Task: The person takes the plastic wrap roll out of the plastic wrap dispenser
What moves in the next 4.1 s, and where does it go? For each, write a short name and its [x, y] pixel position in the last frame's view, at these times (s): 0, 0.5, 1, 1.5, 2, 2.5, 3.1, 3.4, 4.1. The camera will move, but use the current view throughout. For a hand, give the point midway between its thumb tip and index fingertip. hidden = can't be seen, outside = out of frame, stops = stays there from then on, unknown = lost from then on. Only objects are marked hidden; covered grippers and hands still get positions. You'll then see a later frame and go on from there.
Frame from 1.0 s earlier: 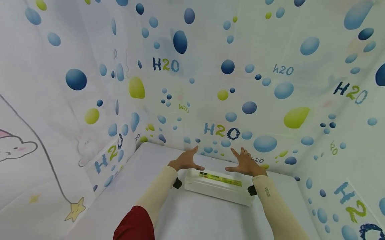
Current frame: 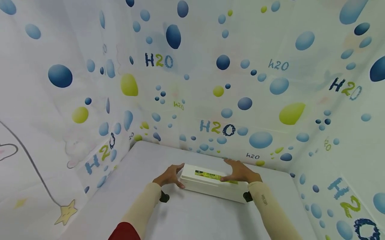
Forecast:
white dispenser lid with yellow-green label: [215, 179] [214, 178] [214, 178] [214, 178] [214, 178] [214, 178] [215, 176] [216, 174] [218, 172]
right hand: [217, 170] [217, 180] [218, 182] [219, 182] [219, 182] [220, 182] [221, 180] [221, 179] [224, 177]

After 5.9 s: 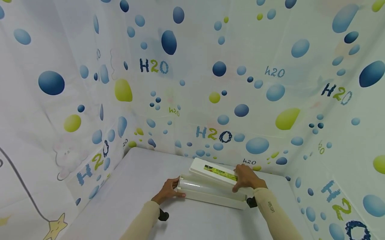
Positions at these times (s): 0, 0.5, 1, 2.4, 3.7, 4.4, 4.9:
white dispenser lid with yellow-green label: [223, 175] [224, 175] [226, 175] [229, 175] [232, 175] stops
right hand: [228, 182] [230, 182] [231, 182] [234, 183] [236, 184] stops

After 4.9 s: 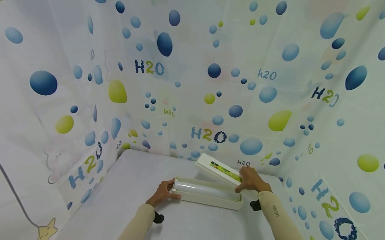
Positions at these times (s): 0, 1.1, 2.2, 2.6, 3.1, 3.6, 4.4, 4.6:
white dispenser lid with yellow-green label: [229, 175] [229, 176] [231, 175] [233, 176] [234, 176] [235, 177] [238, 176] [238, 176]

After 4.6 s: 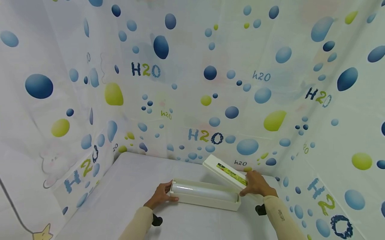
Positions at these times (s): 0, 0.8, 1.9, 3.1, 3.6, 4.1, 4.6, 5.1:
white dispenser lid with yellow-green label: [235, 177] [237, 177] [239, 178] [242, 180] [244, 180] stops
right hand: [237, 187] [239, 187] [241, 189] [244, 190] [245, 190] [247, 191] stops

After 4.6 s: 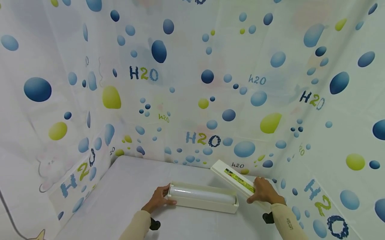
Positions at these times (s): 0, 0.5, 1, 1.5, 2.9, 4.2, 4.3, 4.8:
white dispenser lid with yellow-green label: [243, 183] [243, 183] [244, 183] [245, 184] [247, 185] [252, 188] stops
right hand: [245, 194] [246, 195] [247, 195] [247, 195] [250, 198] [254, 201] stops

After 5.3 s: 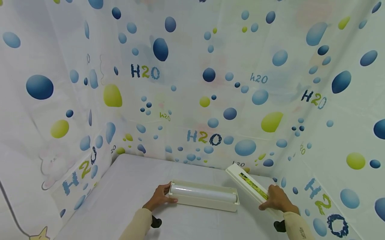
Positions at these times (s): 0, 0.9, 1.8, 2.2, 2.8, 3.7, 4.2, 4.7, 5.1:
white dispenser lid with yellow-green label: [256, 189] [258, 190] [260, 192] [261, 194] [262, 195] [263, 197] [262, 199] stops
right hand: [258, 202] [261, 204] [263, 206] [265, 207] [265, 209] [266, 212] [266, 214] [266, 215] [267, 217]

